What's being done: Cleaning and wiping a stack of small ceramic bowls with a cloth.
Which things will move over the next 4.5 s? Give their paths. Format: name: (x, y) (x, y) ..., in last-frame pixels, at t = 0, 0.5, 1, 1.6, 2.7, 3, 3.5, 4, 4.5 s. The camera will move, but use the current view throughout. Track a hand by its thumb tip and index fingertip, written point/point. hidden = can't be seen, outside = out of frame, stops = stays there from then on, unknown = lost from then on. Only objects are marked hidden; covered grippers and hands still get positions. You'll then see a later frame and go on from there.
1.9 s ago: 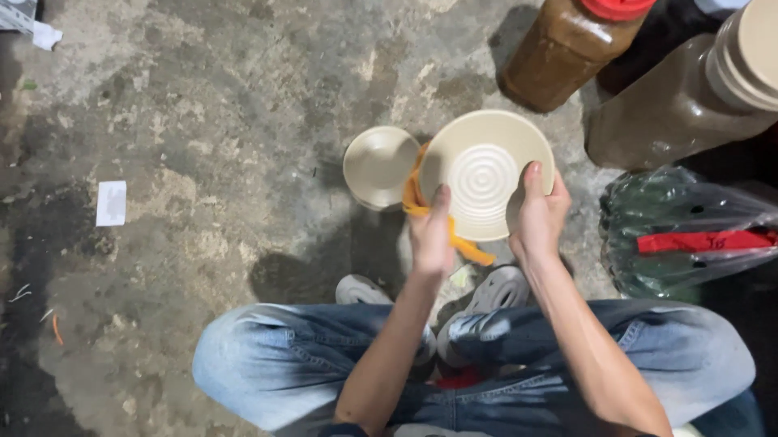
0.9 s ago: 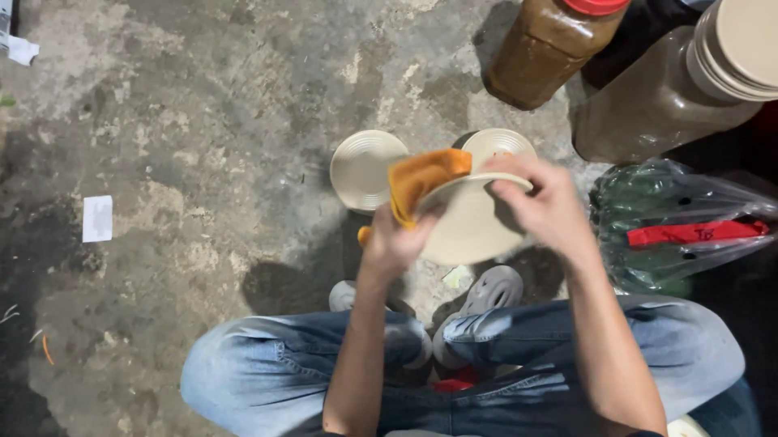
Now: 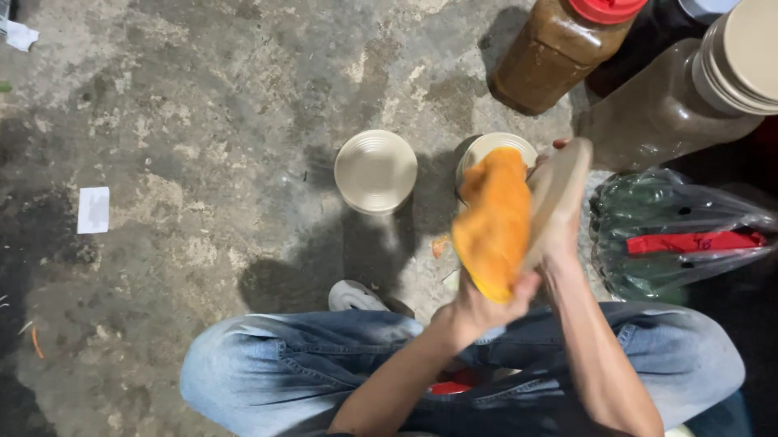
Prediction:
orange cloth: (494, 222) (475, 197) (464, 191) (423, 152) (320, 177) (344, 186) (411, 177) (452, 221) (458, 215)
small cream ceramic bowl: (556, 204) (555, 230) (503, 225) (391, 229) (357, 164) stops
small cream ceramic bowl: (501, 148) (501, 148) (501, 148) (501, 148) (502, 167) (501, 188) (488, 202) (478, 196) (479, 175)
left hand: (535, 267)/(523, 241) (499, 247)/(504, 229) (473, 228)/(484, 212) (382, 178)/(404, 159) (270, 193)/(293, 162) (300, 182)/(326, 156) (410, 201)/(413, 184) (439, 234)/(453, 223) (458, 239)/(465, 230)
right hand: (562, 164)/(561, 147) (520, 185)/(476, 176) (501, 201)/(490, 173) (486, 176)/(485, 177) (506, 202)/(526, 218) (521, 206)/(530, 207) (508, 177)/(503, 161) (490, 170)/(484, 155) (498, 153)/(495, 136)

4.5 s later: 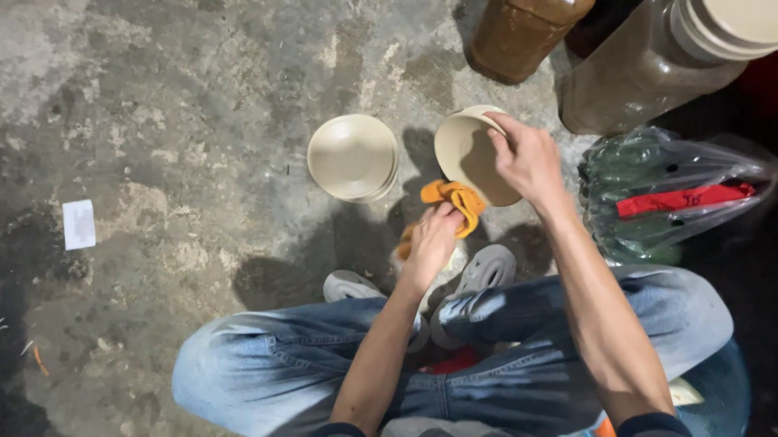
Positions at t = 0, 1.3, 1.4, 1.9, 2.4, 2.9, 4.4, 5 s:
orange cloth: (455, 203) (463, 184) (445, 184) (453, 190) (477, 188) (458, 184) (472, 192) (477, 191)
small cream ceramic bowl: (477, 158) (484, 167) (476, 167) (488, 182) (492, 175) (477, 169) (482, 186) (478, 183)
left hand: (456, 227)/(462, 217) (492, 241)/(482, 197) (471, 222)/(468, 193) (463, 226)/(471, 201) (467, 227)/(481, 202) (460, 228)/(469, 206) (469, 234)/(485, 210) (505, 253)/(501, 209)
right hand: (491, 137)/(487, 119) (515, 134)/(498, 135) (504, 143)/(493, 140) (509, 140)/(490, 146) (521, 126)/(501, 136) (523, 111)/(493, 120) (512, 140)/(491, 146) (521, 139)/(485, 133)

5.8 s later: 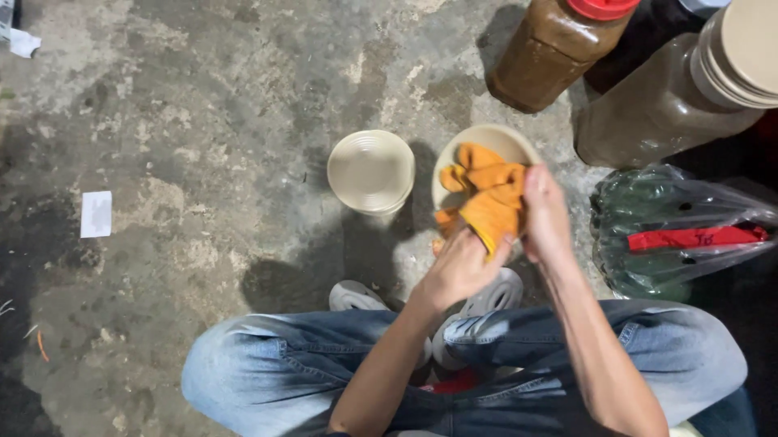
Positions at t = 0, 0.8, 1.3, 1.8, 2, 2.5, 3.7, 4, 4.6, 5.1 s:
orange cloth: (486, 194) (419, 195) (432, 186) (431, 177) (442, 182) (446, 182) (470, 193) (474, 203) (235, 192) (254, 186)
small cream ceramic bowl: (489, 186) (493, 191) (488, 217) (488, 190) (490, 211) (510, 176) (514, 231) (525, 179) (378, 162) (370, 170)
left hand: (506, 238)/(509, 229) (448, 195)/(437, 167) (454, 207)/(445, 184) (448, 206)/(448, 184) (460, 206)/(456, 183) (466, 208)/(459, 191) (490, 227)/(499, 211) (450, 221)/(458, 192) (188, 231)/(196, 189) (214, 214)/(230, 176)
right hand: (544, 166)/(520, 165) (518, 169)/(509, 169) (496, 197)/(490, 182) (528, 150)/(556, 114) (509, 187)/(504, 177) (539, 152)/(577, 120) (483, 217)/(477, 188) (523, 170)/(515, 162) (416, 172)/(422, 168) (523, 189)/(548, 200)

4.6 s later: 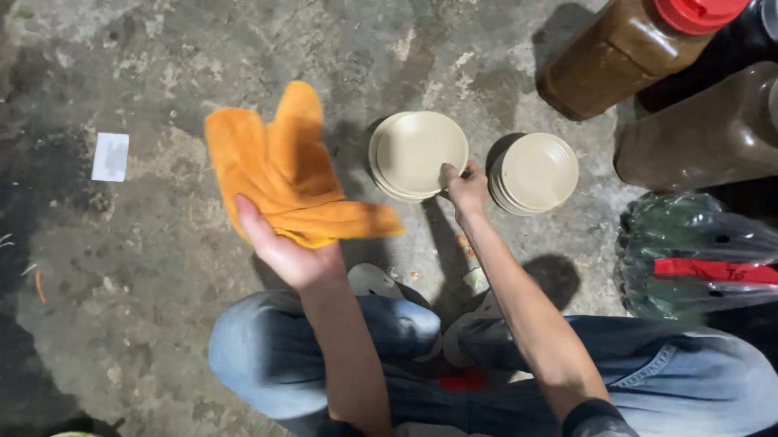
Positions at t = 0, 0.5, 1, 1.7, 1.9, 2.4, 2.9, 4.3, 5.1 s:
orange cloth: (282, 170) (302, 166) (338, 167) (497, 183) (499, 185) (512, 207) (501, 206) (487, 225) (490, 211)
small cream ceramic bowl: (539, 170) (536, 164) (538, 177) (539, 254) (540, 228) (558, 214) (545, 195) (522, 214) (529, 208)
left hand: (231, 208)/(238, 161) (259, 192)/(275, 151) (292, 183)/(312, 145) (507, 228)/(510, 202) (514, 240)/(521, 203) (548, 254)/(545, 221) (516, 243)/(525, 217) (522, 268)/(522, 241) (518, 252)/(513, 228)
right hand: (447, 166)/(452, 162) (546, 195)/(568, 209) (555, 195)/(561, 202) (557, 198)/(533, 180) (574, 188)/(554, 181) (579, 193)/(569, 174) (568, 197)/(563, 190) (572, 200)/(539, 196) (576, 203)/(539, 188)

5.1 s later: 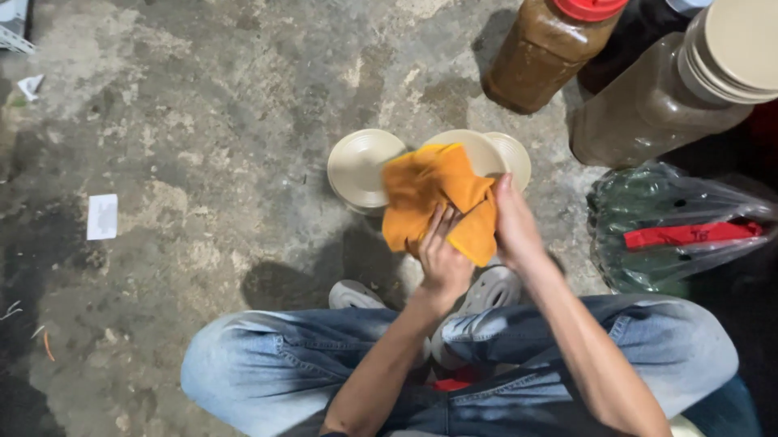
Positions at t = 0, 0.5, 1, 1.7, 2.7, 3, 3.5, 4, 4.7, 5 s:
orange cloth: (440, 198) (470, 198) (486, 203) (476, 201) (452, 196) (403, 194) (437, 191) (434, 188) (430, 194) (444, 200)
small cream ceramic bowl: (459, 185) (491, 195) (506, 199) (487, 207) (466, 255) (484, 229) (481, 249) stops
left hand: (472, 232)/(463, 210) (508, 259)/(509, 213) (488, 261)/(500, 241) (511, 253)/(511, 226) (482, 232)/(486, 205) (410, 189)/(410, 172) (461, 209)/(451, 198) (454, 205)/(445, 192) (448, 207)/(442, 194) (457, 209)/(452, 195)
right hand: (513, 178)/(485, 171) (541, 163)/(519, 165) (544, 152)/(516, 157) (532, 172)/(496, 174) (494, 230)/(479, 213) (507, 216)/(492, 194) (492, 223)/(484, 226) (490, 218)/(485, 224) (484, 220)/(475, 216) (481, 228)/(471, 223)

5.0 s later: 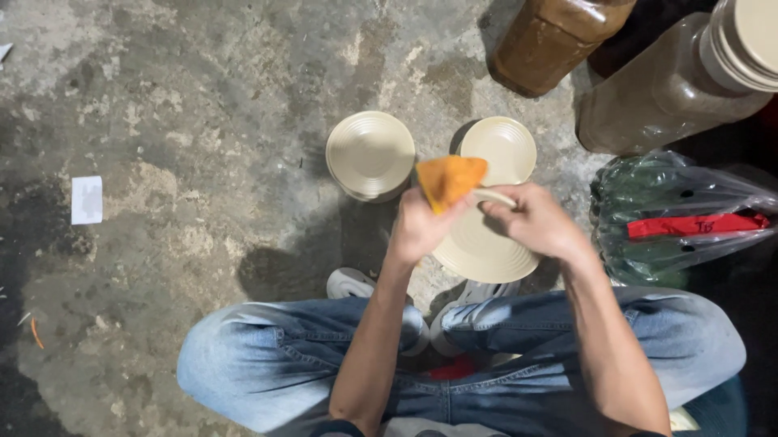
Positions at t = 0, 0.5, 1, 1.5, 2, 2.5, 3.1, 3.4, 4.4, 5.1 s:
orange cloth: (450, 180) (474, 207) (473, 209) (422, 174) (440, 190) (445, 191) (488, 203) (544, 210) (300, 157) (349, 180)
small cream ceramic bowl: (486, 234) (502, 241) (507, 241) (514, 214) (499, 190) (487, 207) (540, 169) (595, 210) (428, 171) (381, 145)
left hand: (464, 189)/(458, 174) (464, 208)/(468, 173) (464, 218)/(477, 184) (396, 181)/(412, 165) (457, 190)/(450, 164) (459, 204)/(453, 171) (490, 237)/(484, 192) (559, 270)/(557, 221) (278, 182)/(295, 149) (336, 176)/(332, 149)
right hand: (487, 210)/(476, 204) (502, 200)/(495, 196) (507, 212)/(501, 206) (530, 171)/(525, 178) (534, 150)/(527, 154) (514, 168)/(513, 169) (544, 152)/(558, 141) (545, 160)/(544, 154) (472, 152)/(458, 156) (513, 166)/(537, 169)

